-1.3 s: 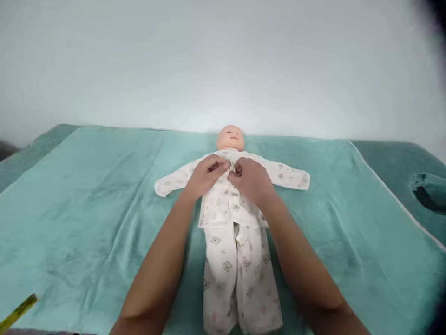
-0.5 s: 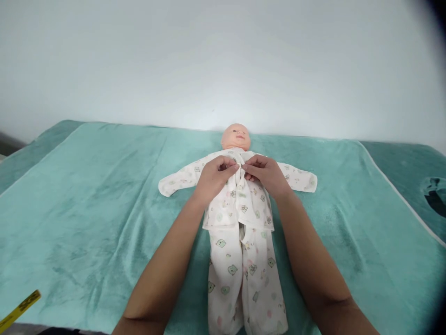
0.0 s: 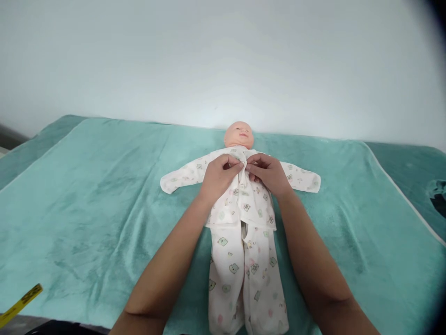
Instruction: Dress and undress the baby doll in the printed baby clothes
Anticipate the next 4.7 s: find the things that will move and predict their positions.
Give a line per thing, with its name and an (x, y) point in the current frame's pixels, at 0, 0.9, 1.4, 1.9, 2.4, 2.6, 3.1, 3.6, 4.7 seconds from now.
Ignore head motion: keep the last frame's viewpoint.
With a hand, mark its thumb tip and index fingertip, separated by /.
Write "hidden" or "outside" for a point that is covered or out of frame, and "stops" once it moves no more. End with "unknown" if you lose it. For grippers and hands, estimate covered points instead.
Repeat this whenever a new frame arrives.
cream printed baby pants: (246, 277) (246, 277) (246, 277) (246, 277) (246, 277) (246, 277) (249, 281) (252, 297) (249, 286)
left hand: (242, 164)/(239, 169) (238, 162)/(239, 167) (236, 163)/(238, 168) (233, 168)/(241, 162) (213, 233)/(222, 221) (212, 249)/(219, 240) (228, 330)/(246, 304) outside (235, 233)/(234, 212)
right hand: (245, 167)/(246, 165) (244, 165)/(246, 166) (244, 164)/(248, 170) (245, 174)/(243, 168) (276, 231)/(268, 224) (285, 237)/(279, 234) outside outside (259, 253)/(258, 232)

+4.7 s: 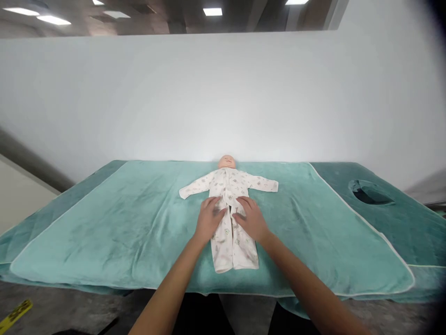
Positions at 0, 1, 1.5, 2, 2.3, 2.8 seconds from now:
left hand: (223, 208)/(223, 197) (186, 188)/(181, 188) (180, 186)/(177, 184) (194, 191)/(193, 187) (203, 222)/(211, 216) (205, 225)/(210, 220)
right hand: (235, 212)/(233, 201) (270, 181)/(277, 181) (275, 178)/(278, 178) (270, 182)/(272, 176) (252, 217)/(246, 209) (259, 223)/(254, 223)

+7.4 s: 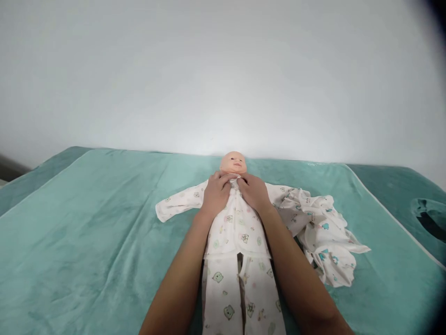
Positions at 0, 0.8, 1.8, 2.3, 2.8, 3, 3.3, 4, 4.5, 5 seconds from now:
cream printed baby shirt: (236, 216) (238, 225) (234, 220) (236, 222) (237, 216) (257, 204) (274, 213) (279, 212) (279, 212) (274, 208)
white baby garment with teal print: (323, 234) (323, 234) (323, 234) (323, 234) (323, 234) (323, 234) (323, 234) (352, 263) (367, 279) (391, 276)
left hand: (227, 182)/(238, 177) (233, 200)/(240, 194) (237, 220)/(239, 216) (235, 216)/(241, 215) (224, 215)/(230, 217) (197, 203)/(201, 206) (167, 195)/(170, 187) (202, 195)/(205, 183) (193, 195)/(198, 185) (195, 191)/(196, 185)
right hand: (241, 179)/(240, 187) (243, 200)/(247, 209) (243, 223)/(247, 230) (248, 217)/(252, 228) (253, 204)/(261, 214) (275, 202)/(281, 212) (293, 193)/(290, 187) unknown

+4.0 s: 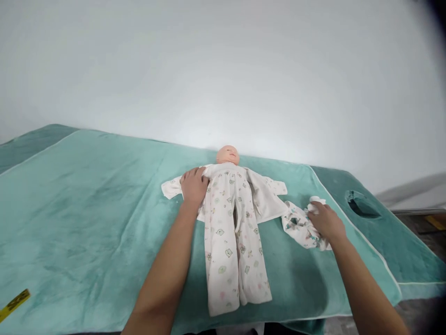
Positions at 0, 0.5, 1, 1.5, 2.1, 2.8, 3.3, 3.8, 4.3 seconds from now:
cream printed baby shirt: (262, 195) (262, 195) (258, 192) (195, 202) (206, 200) (199, 201) (262, 196) (258, 198) (257, 197)
white baby garment with teal print: (306, 217) (314, 230) (323, 231) stops
left hand: (203, 178)/(205, 169) (196, 178)/(198, 171) (196, 175)/(197, 171) (195, 175)/(194, 173) (188, 181)/(193, 176) (191, 184)/(190, 179) (227, 179)/(230, 169) (245, 182)/(247, 173) (249, 173)/(249, 172)

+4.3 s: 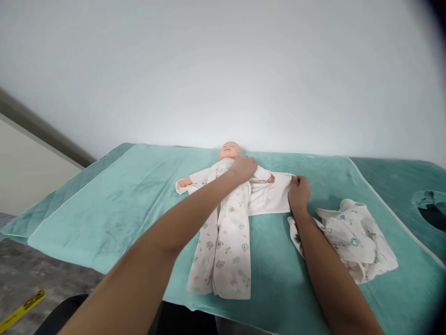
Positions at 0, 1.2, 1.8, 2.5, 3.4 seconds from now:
cream printed baby pants: (224, 238) (225, 232) (225, 237) (225, 238) (228, 248)
left hand: (250, 168)/(253, 167) (214, 179)/(214, 174) (215, 188)/(211, 182) (210, 215)/(210, 194) (215, 234)/(211, 220)
right hand: (296, 176)/(294, 177) (240, 180)/(244, 174) (242, 190)/(245, 191) (238, 211)/(245, 203) (242, 233)/(250, 234)

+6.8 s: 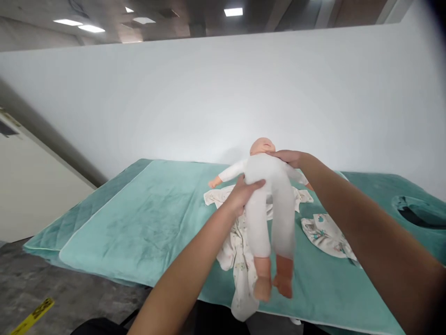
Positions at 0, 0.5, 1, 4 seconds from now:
baby doll: (268, 183) (182, 187) (171, 189) (182, 194)
white baby garment with teal print: (327, 235) (327, 235) (327, 235) (367, 220)
left hand: (267, 179)/(256, 173) (180, 186)/(181, 183) (167, 190)/(162, 191) (305, 273)/(295, 254)
right hand: (264, 155)/(261, 162) (190, 163)/(195, 166) unknown

